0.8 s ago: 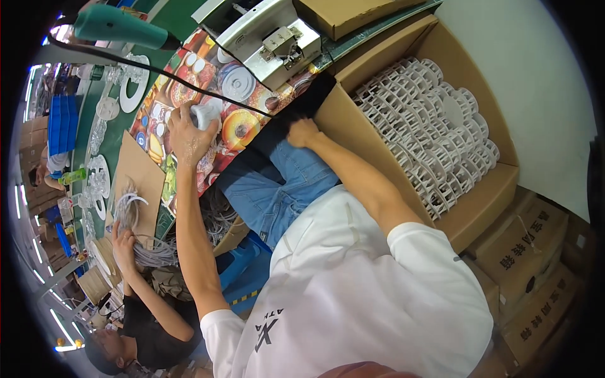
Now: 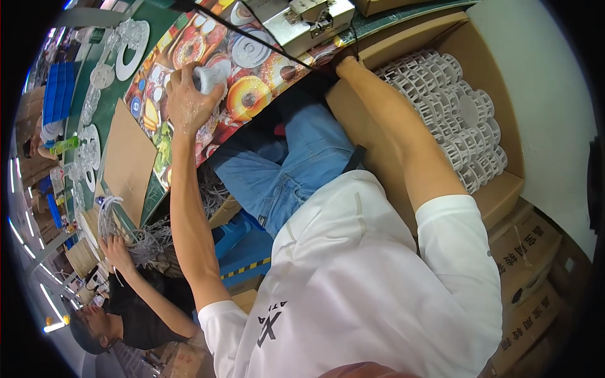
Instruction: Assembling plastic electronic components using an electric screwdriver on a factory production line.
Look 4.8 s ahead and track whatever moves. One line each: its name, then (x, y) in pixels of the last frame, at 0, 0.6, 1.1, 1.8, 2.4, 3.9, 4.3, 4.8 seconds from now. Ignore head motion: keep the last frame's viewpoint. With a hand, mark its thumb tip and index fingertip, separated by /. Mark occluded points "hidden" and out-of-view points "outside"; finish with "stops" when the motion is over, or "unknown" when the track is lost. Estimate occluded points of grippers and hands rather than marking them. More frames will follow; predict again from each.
clear plastic molded body: hidden hidden hidden hidden outside (396, 33) (178, 208) (173, 209)
black cloth: (323, 76) (332, 65) (333, 73) stops
left hand: (219, 85)/(197, 65) (220, 79)/(197, 57) (215, 82)/(194, 62) (222, 81)/(198, 63) (241, 87)/(216, 65) (301, 202)/(308, 78) (155, 191)/(153, 173) (171, 221)/(155, 198)
right hand: (315, 61)/(317, 51) (313, 66)/(324, 56) (330, 149)/(331, 134) (362, 42)/(350, 16) outside (453, 90)/(467, 48) (338, 163)/(324, 128) (276, 201)/(263, 167)

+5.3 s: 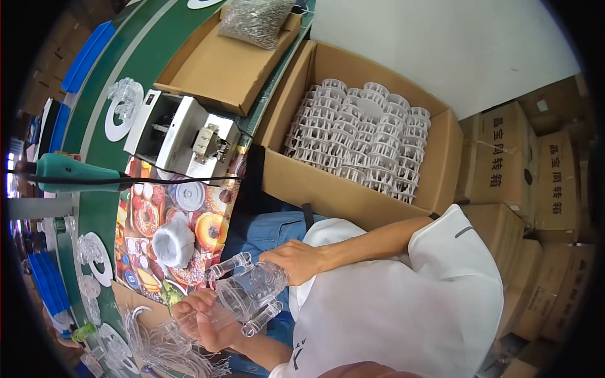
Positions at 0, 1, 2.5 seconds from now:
clear plastic molded body: (238, 296) (252, 293) (259, 225)
white plastic disc with prongs: hidden (373, 108) (294, 161)
left hand: (203, 317)/(185, 305) (273, 296)/(260, 281) (298, 203)/(290, 202)
right hand: (280, 278)/(263, 261) (379, 100)/(383, 100) (320, 142)/(320, 152)

